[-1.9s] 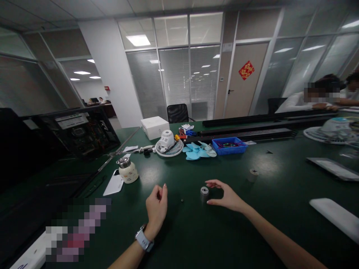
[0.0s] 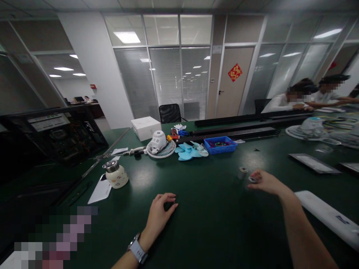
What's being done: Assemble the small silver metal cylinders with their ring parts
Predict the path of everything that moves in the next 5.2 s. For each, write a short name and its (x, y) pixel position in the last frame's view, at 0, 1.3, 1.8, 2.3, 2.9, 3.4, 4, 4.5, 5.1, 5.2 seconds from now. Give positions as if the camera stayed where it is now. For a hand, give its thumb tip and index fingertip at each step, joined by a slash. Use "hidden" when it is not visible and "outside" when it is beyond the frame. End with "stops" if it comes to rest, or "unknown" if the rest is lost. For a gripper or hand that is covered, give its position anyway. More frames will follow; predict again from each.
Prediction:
silver metal cylinder: (242, 173) (242, 173) (242, 173) (244, 173) (196, 193) (188, 211) (187, 217) (195, 194) stops
small dark ring part: hidden hidden hidden hidden hidden (183, 202) (182, 206) (177, 203) stops
left hand: (176, 204)/(176, 197) (187, 211)/(176, 203) (187, 215)/(179, 206) (189, 217)/(181, 208) (185, 208)/(180, 201) (181, 202)/(186, 200) (181, 204)/(183, 205) (176, 202)/(177, 202) (162, 192)/(161, 187) (161, 193)/(161, 188)
right hand: (251, 184)/(253, 176) (251, 177)/(250, 177) (251, 178)/(253, 176) (238, 172)/(245, 171) (200, 187)/(194, 180) (188, 200)/(182, 201) (186, 215)/(184, 201) (194, 201)/(196, 184) (194, 204)/(196, 187) (194, 202)/(195, 189)

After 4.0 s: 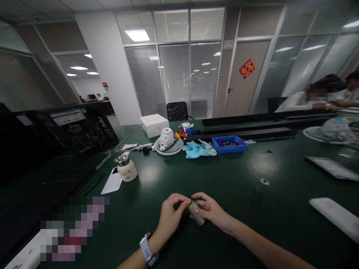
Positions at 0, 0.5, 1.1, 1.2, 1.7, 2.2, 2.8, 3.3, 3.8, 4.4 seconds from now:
silver metal cylinder: (196, 214) (204, 192) (205, 193) (204, 193) (217, 180) (256, 175) stops
small dark ring part: (190, 203) (185, 199) (183, 199) (183, 199) (183, 199) (183, 199) (183, 199) (183, 200) (226, 164) (255, 170)
left hand: (190, 201)/(191, 202) (184, 198)/(185, 199) (170, 188)/(169, 183) (170, 189)/(170, 185) (170, 191)/(172, 187) (170, 192)/(173, 188) (170, 192)/(173, 188) (171, 194)/(175, 190) (171, 194)/(175, 191) (172, 195)/(176, 193)
right hand: (195, 212)/(192, 199) (202, 199)/(204, 183) (202, 202)/(203, 185) (202, 201)/(203, 187) (221, 176)/(215, 172) (254, 171)/(260, 170) (223, 176)/(222, 169) (184, 201)/(183, 197) (228, 168)/(224, 166) (257, 170)/(253, 169)

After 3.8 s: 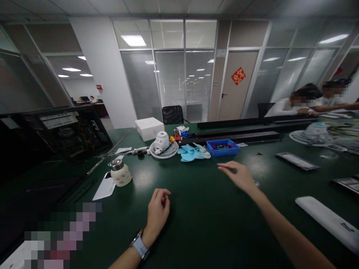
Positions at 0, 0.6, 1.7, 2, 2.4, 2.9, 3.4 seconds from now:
silver metal cylinder: (256, 184) (256, 184) (252, 186) (251, 183) (198, 199) (194, 213) (201, 194)
small dark ring part: hidden hidden hidden hidden (195, 188) (186, 204) (178, 198)
small dark ring part: (218, 167) (246, 171) hidden hidden hidden hidden hidden
left hand: (166, 198)/(170, 194) (167, 199)/(171, 196) (167, 199)/(171, 197) (167, 199)/(172, 197) (178, 198)/(179, 193) (186, 203)/(190, 202) (177, 200)/(179, 196)
right hand: (220, 170)/(217, 168) (248, 172)/(245, 170) (254, 192)/(246, 184) (249, 188)/(244, 182) (197, 193)/(190, 192) (192, 205)/(185, 211) (200, 199)/(198, 189)

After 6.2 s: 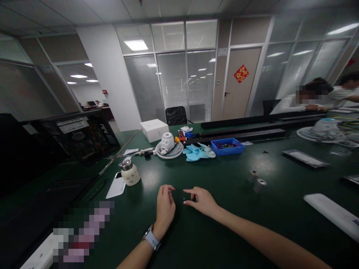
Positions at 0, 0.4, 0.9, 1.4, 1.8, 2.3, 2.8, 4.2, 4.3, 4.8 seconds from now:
silver metal cylinder: (253, 176) (253, 176) (253, 176) (253, 176) (251, 176) (203, 187) (199, 192) (202, 193) (201, 193) (208, 191)
small dark ring part: (185, 199) (204, 188) (260, 180) hidden hidden hidden hidden hidden hidden hidden
left hand: (169, 195)/(174, 190) (169, 197)/(175, 190) (170, 197)/(176, 191) (171, 197)/(177, 191) (173, 197)/(177, 192) (173, 198)/(177, 192) (174, 200)/(179, 193) (186, 195)/(186, 190) (181, 190)/(180, 185) (179, 191)/(177, 187)
right hand: (185, 204)/(183, 192) (206, 189)/(204, 188) (262, 181)/(259, 180) (248, 172)/(259, 165) (248, 173)/(254, 174) (202, 190)/(199, 180) (198, 199)/(197, 181) (200, 199)/(200, 188) (198, 200)/(200, 188) (210, 185)/(200, 185)

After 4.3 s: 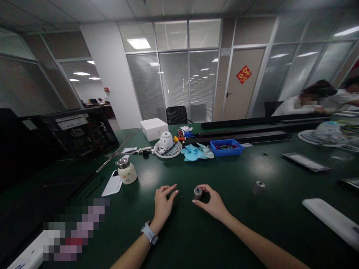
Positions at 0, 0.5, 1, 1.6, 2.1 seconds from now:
silver metal cylinder: (197, 194) (205, 193) (216, 183) (235, 175) (250, 180)
left hand: (177, 191)/(177, 186) (175, 191)/(174, 187) (184, 200)/(183, 189) stops
right hand: (195, 202)/(197, 189) (207, 187)/(197, 187) (213, 185)/(215, 177) (232, 178)/(234, 172) (246, 176)/(253, 172)

